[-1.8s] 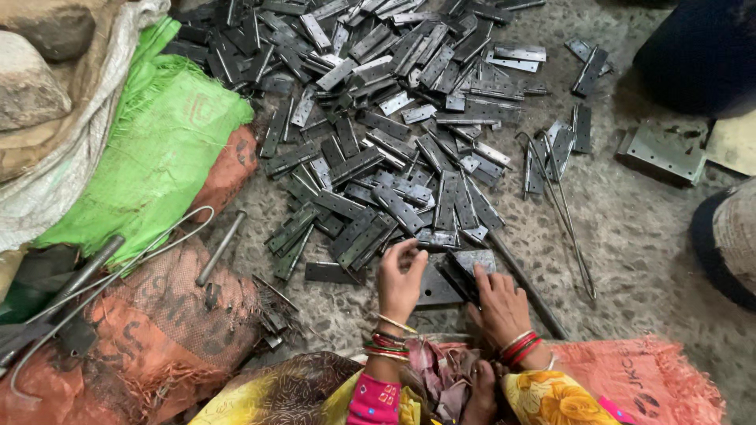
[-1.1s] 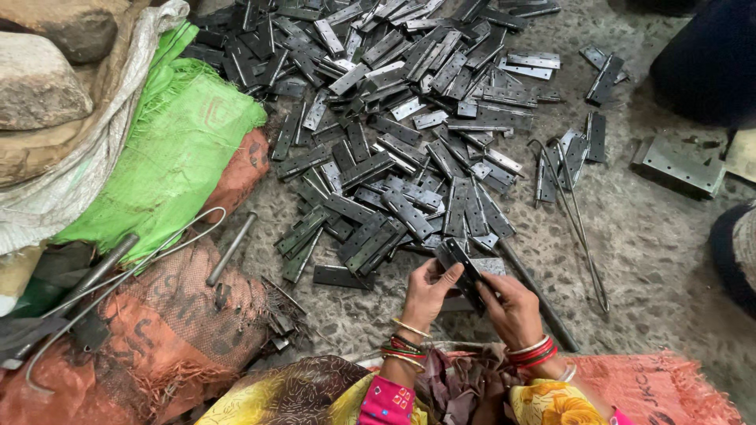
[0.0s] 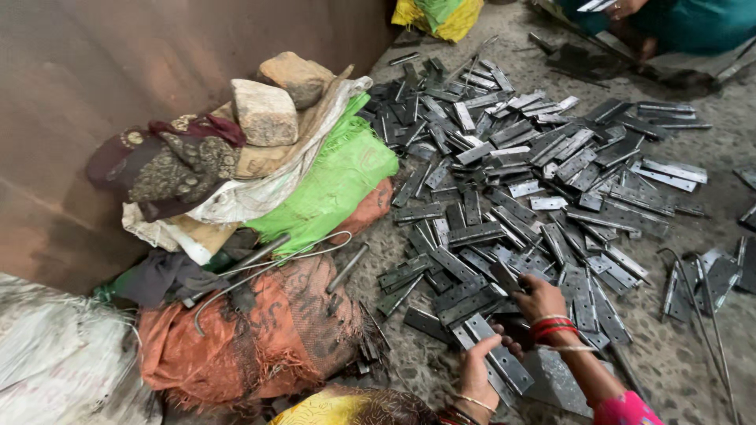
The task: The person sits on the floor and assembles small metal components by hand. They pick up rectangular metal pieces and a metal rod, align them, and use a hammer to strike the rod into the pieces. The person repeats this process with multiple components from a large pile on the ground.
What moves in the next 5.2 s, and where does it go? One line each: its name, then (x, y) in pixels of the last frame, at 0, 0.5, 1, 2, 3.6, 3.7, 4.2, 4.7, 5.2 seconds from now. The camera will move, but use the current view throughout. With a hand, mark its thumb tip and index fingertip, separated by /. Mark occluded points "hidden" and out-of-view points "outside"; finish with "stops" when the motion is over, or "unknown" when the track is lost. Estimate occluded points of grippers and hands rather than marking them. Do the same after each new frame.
stack of steel hinges: (493, 354) (493, 363) (494, 389) (472, 381) (484, 383) (486, 376) (515, 383) (545, 390) (506, 373)
steel hinge: (508, 281) (546, 372) (549, 347) hidden hidden hidden hidden hidden hidden
steel hinge: hidden hidden hidden (471, 323) (669, 420) outside hidden hidden hidden
left hand: (496, 338)/(499, 330) (495, 344)/(505, 349) (498, 365)/(498, 369) (470, 361)/(470, 355) (484, 365)/(494, 359) (490, 367)/(500, 363) (575, 375)/(586, 377) (547, 368)/(556, 367) (507, 354)/(512, 352)
right hand: (512, 291)/(520, 277) (557, 376)/(548, 354) (556, 362)/(562, 350) (486, 323)/(489, 315) (692, 422)/(682, 414) outside outside (734, 386)/(749, 386) (597, 320)/(619, 308)

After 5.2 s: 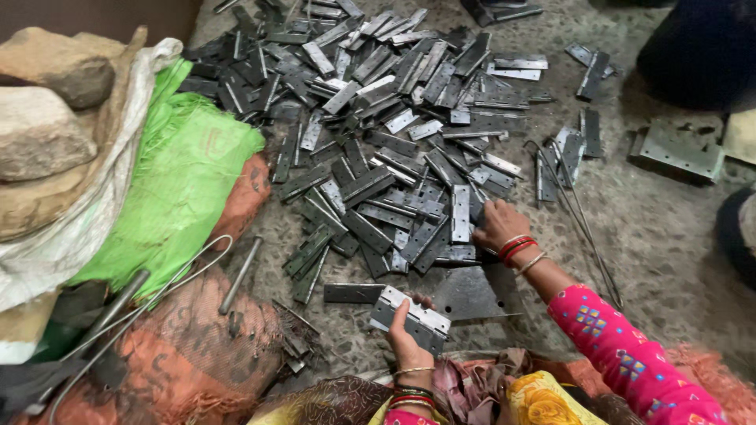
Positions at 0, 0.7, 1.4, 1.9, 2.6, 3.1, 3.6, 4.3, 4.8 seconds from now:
thick metal rod: (515, 314) (515, 314) (515, 314) (515, 314) (515, 314) (515, 314) (515, 314) (529, 283) (538, 284)
stack of steel hinges: (410, 320) (405, 323) (405, 315) (417, 323) (420, 328) (420, 326) (414, 317) (434, 320) (471, 290)
steel hinge: (478, 209) (490, 214) (471, 282) (457, 301) hidden hidden hidden hidden hidden
steel hinge: hidden hidden hidden hidden (467, 213) (477, 228) (473, 300) hidden hidden
left hand: (406, 302)/(410, 296) (401, 307)/(412, 306) (408, 299)/(410, 300) (422, 307)/(418, 306) (380, 321)/(420, 298) (412, 308)/(419, 297) (404, 300)/(412, 296) (438, 306)/(438, 293) (491, 290)/(468, 273)
right hand: (478, 231)/(492, 212) (494, 209)/(501, 208) (497, 232)/(500, 226) (474, 288)/(469, 287) (455, 229)/(479, 223) (479, 221)/(483, 219) (495, 327)/(483, 300) (514, 277)/(520, 272) (558, 312)/(575, 306)

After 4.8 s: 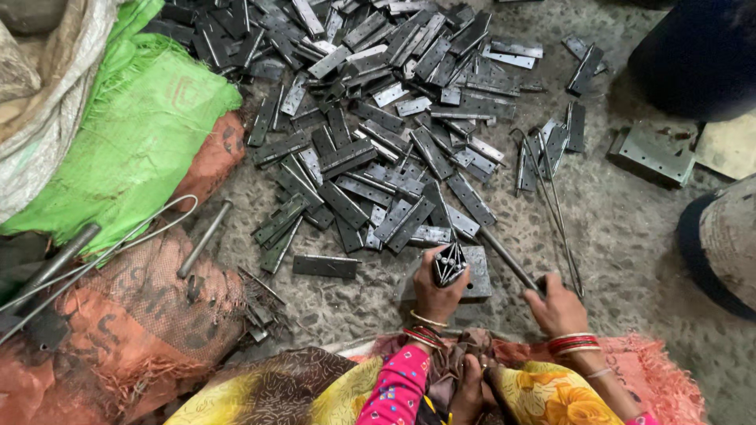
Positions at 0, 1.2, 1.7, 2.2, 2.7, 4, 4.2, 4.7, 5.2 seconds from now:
thick metal rod: (513, 264) (458, 263) (462, 265) (494, 254) (533, 255) stops
left hand: (468, 267)/(447, 249) (466, 269)/(449, 250) (465, 261)/(445, 248) (462, 263)/(444, 247) (436, 257)/(434, 252) (387, 237)/(391, 231) (390, 237)/(395, 231) (391, 238)/(397, 233) (397, 240)/(403, 235)
right hand: (526, 295)/(543, 291) (491, 300)/(487, 275) (492, 300)/(493, 279) (515, 285)/(517, 270) (511, 289)/(514, 269) (475, 212)/(487, 206) (435, 212)/(450, 198) (452, 214)/(458, 205) (469, 198)/(472, 188)

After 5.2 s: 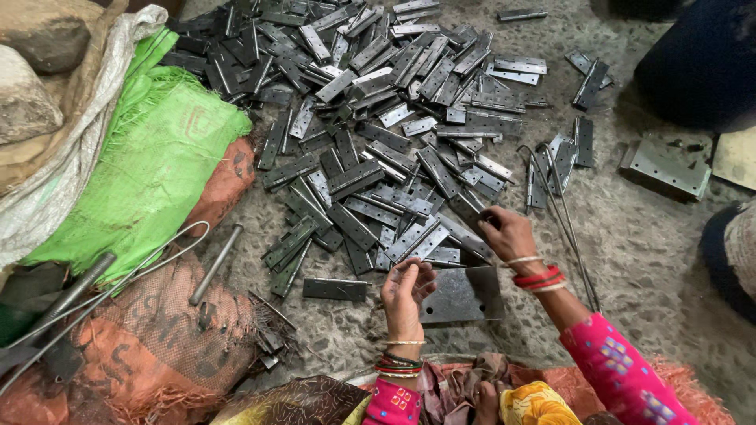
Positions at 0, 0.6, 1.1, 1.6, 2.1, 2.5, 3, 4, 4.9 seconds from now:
stack of steel hinges: (472, 214) (464, 285) (447, 278) (419, 280) (388, 285) (404, 286) (401, 285) (408, 286) (424, 289)
steel hinge: hidden hidden hidden hidden hidden hidden (423, 242) (477, 290) hidden
left hand: (410, 265)/(415, 260) (452, 281)/(436, 275) (451, 277)/(445, 275) (408, 266)/(421, 258) (382, 268)/(390, 258) (395, 263)/(410, 256) (402, 270)/(404, 256) (409, 270)/(413, 255) (396, 274)/(426, 258)
right hand: (479, 220)/(482, 210) (473, 309)/(481, 282) (471, 300)/(467, 296) (449, 264)/(455, 265) (429, 250)/(423, 244) (429, 243)/(426, 234) (435, 265)/(428, 245) (489, 275)/(492, 265) (470, 253)/(474, 238)

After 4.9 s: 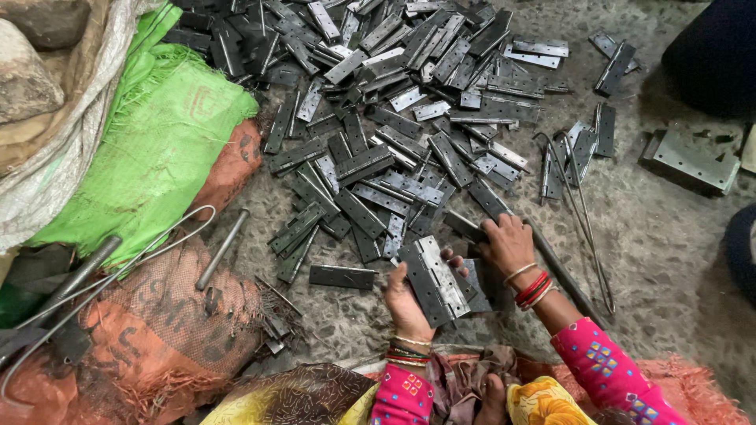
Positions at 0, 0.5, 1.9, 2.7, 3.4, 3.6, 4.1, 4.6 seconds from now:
stack of steel hinges: (435, 281) (421, 279) (413, 270) (408, 279) stops
steel hinge: (468, 228) (502, 246) (484, 272) (483, 282) (501, 250) (502, 248) (481, 271) (489, 248)
left hand: (407, 265)/(438, 249) (417, 266)/(427, 253) (411, 259)/(417, 248) (403, 261)/(413, 251) (400, 259)/(409, 248) (401, 260)/(408, 250) stops
right hand: (481, 245)/(486, 229) (521, 266)/(520, 250) (508, 311)/(495, 281) (508, 310)/(508, 290) (524, 272)/(512, 265) (512, 277)/(512, 266) (502, 279)/(499, 272) (508, 269)/(505, 275)

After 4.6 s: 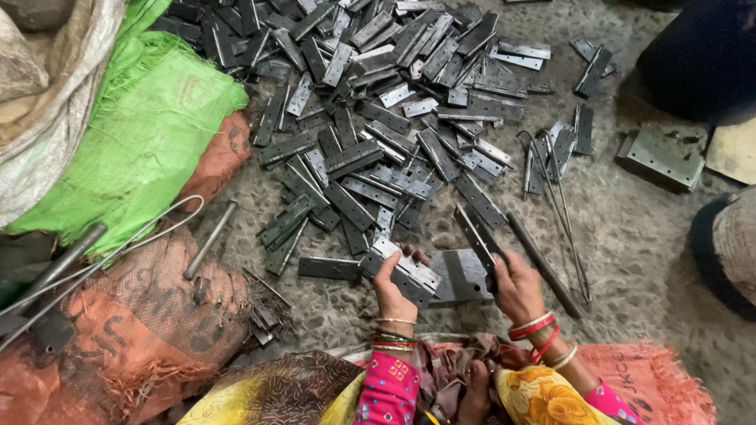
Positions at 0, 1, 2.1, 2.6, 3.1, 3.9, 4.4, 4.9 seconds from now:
thick metal rod: (543, 266) (543, 266) (543, 266) (540, 259) (547, 259) (484, 280) (527, 248) (534, 242)
stack of steel hinges: (399, 273) (405, 277) (395, 275) (388, 271) (388, 272) (382, 270) (390, 271) (395, 271)
steel hinge: (480, 240) (472, 257) (471, 270) (464, 269) stops
left hand: (398, 256)/(402, 248) (399, 255)/(403, 248) (393, 247)/(402, 248) (384, 249)/(392, 248) (388, 255)/(390, 248) (377, 255)/(380, 248) (388, 252)/(394, 247) (391, 251)/(399, 246)
right hand: (497, 262)/(495, 267) (484, 275)/(488, 273) (493, 284)/(495, 258) (544, 288)/(558, 270) (553, 287)/(569, 289) (512, 312)/(524, 310) (520, 281)/(537, 264) (479, 268)/(484, 241)

